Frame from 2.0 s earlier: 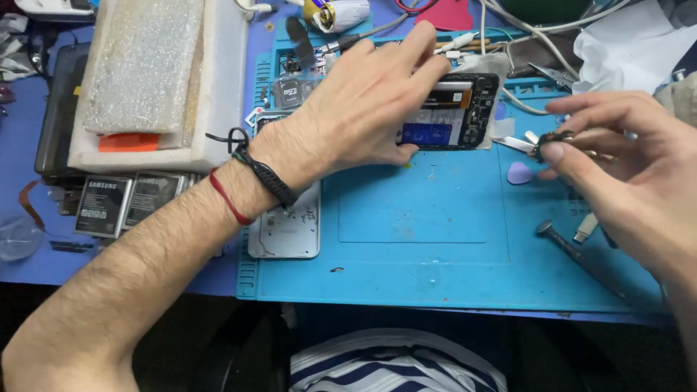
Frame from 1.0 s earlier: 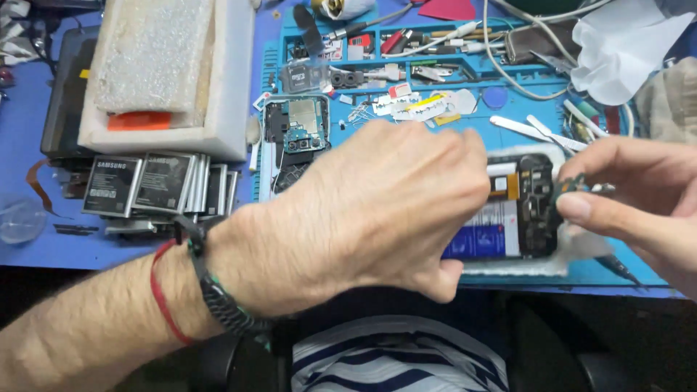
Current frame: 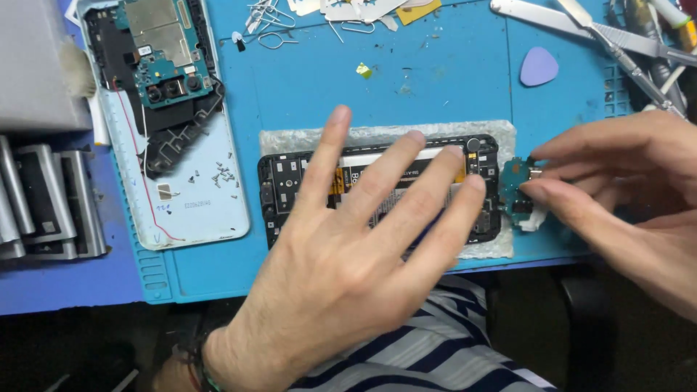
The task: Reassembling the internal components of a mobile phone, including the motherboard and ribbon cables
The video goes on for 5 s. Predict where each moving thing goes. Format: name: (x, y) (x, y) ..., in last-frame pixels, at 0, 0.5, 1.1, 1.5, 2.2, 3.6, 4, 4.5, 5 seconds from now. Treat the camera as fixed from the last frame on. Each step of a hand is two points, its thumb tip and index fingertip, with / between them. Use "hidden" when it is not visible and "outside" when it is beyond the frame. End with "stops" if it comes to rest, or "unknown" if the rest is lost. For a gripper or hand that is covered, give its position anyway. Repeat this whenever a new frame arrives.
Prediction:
small teal charging port board: (519, 187) (514, 181) (486, 180) (486, 177) (492, 175) (470, 178) (471, 177) (471, 179) (476, 182)
left hand: (458, 208)/(468, 186) (435, 231)/(461, 198) (437, 232)/(450, 197) (442, 231)/(453, 199) (444, 232)/(450, 206) (440, 232)/(452, 202) (438, 232)/(451, 204) (444, 234)/(454, 205) (464, 264)/(448, 223)
right hand: (533, 195)/(545, 146) (533, 236)/(524, 139) (503, 230)/(491, 135) (492, 216)/(498, 129) (530, 224)/(522, 195) (534, 230)/(523, 195) (495, 253)/(492, 195) (507, 229)/(489, 194) (549, 232)/(533, 178)

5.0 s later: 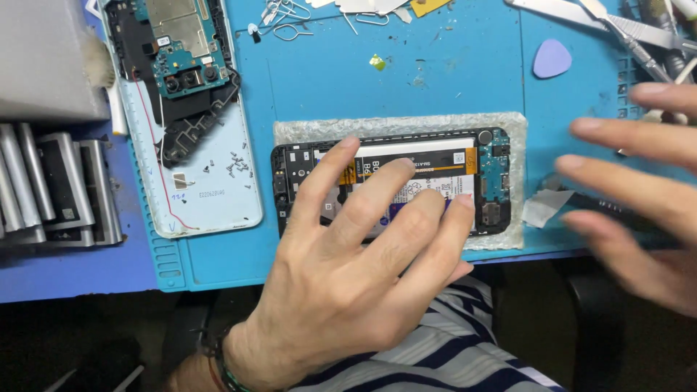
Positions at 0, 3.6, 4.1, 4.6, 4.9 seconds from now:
black plastic speaker cover: (199, 124) (188, 104) (143, 87) (254, 141) (482, 167)
dark precision screwdriver: (604, 207) hidden hidden hidden (669, 145)
left hand: (477, 247)/(461, 206) (175, 128)/(122, 161) (87, 120)/(66, 142) (122, 80)/(149, 109) (477, 120)/(453, 127)

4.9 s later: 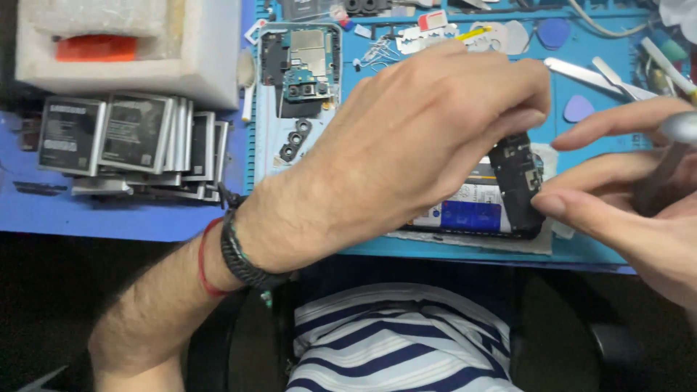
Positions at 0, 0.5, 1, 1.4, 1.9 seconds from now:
black plastic speaker cover: (517, 180) (581, 163) (580, 180) (584, 173) (556, 201)
left hand: (530, 118)/(511, 126) (559, 212)/(616, 79) (569, 192)/(600, 95) (581, 177)/(601, 94) (548, 245)/(557, 147)
right hand: (535, 191)/(565, 148) (586, 183)/(630, 157) (587, 216)/(604, 209) (570, 204)/(608, 185) (649, 179)/(642, 170)

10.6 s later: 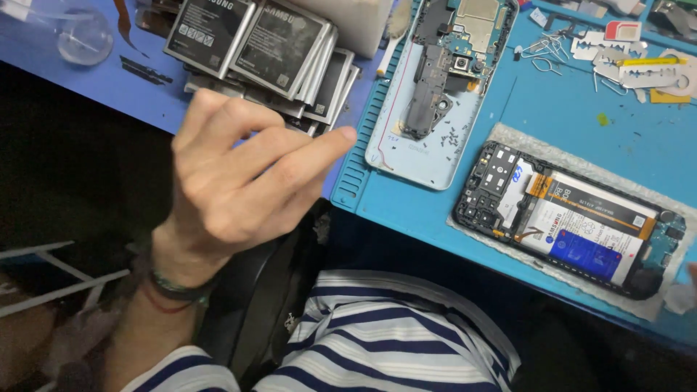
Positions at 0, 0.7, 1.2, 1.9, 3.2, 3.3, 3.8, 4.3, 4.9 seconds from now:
thin red antenna cable: (401, 109) (401, 109) (401, 109) (401, 109) (394, 115) (395, 114) (400, 140) (691, 262) (628, 234)
left hand: (323, 133)/(349, 129) (301, 153)/(266, 130) (303, 159)/(249, 126) (301, 149)/(272, 119) (295, 153)/(274, 130) (295, 153)/(273, 131) (308, 157)/(260, 122) (446, 210)/(467, 149) (649, 208)/(638, 204)

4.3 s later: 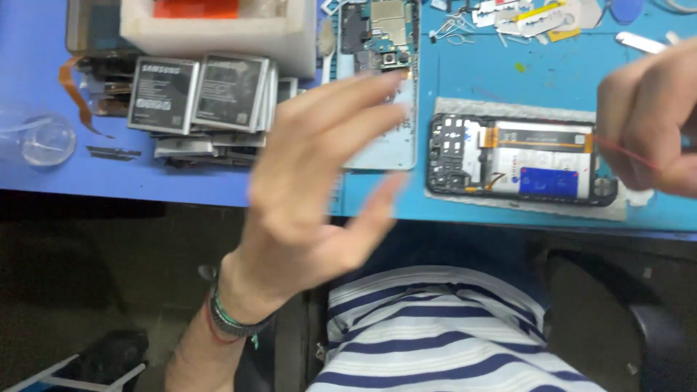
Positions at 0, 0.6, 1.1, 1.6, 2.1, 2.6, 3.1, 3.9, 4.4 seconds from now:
thin red antenna cable: (626, 152) (641, 117) (614, 74) (617, 74) (609, 73) (610, 71) (594, 74) (586, 73) (583, 74)
left hand: (410, 171)/(406, 114) (575, 120)/(566, 120) (525, 92)/(527, 117) (549, 100)/(547, 108) (544, 100)/(542, 111) (550, 95)/(545, 111) (539, 96)/(538, 113) (538, 97)/(533, 114) (538, 99)/(532, 114)
right hand: (624, 178)/(682, 183) (639, 169)/(637, 171) (661, 170)/(656, 160) (657, 206)/(635, 172) (664, 212)/(635, 176) (660, 231)/(619, 182) (654, 213)/(611, 182) (657, 215)/(615, 189) (664, 216)/(616, 199)

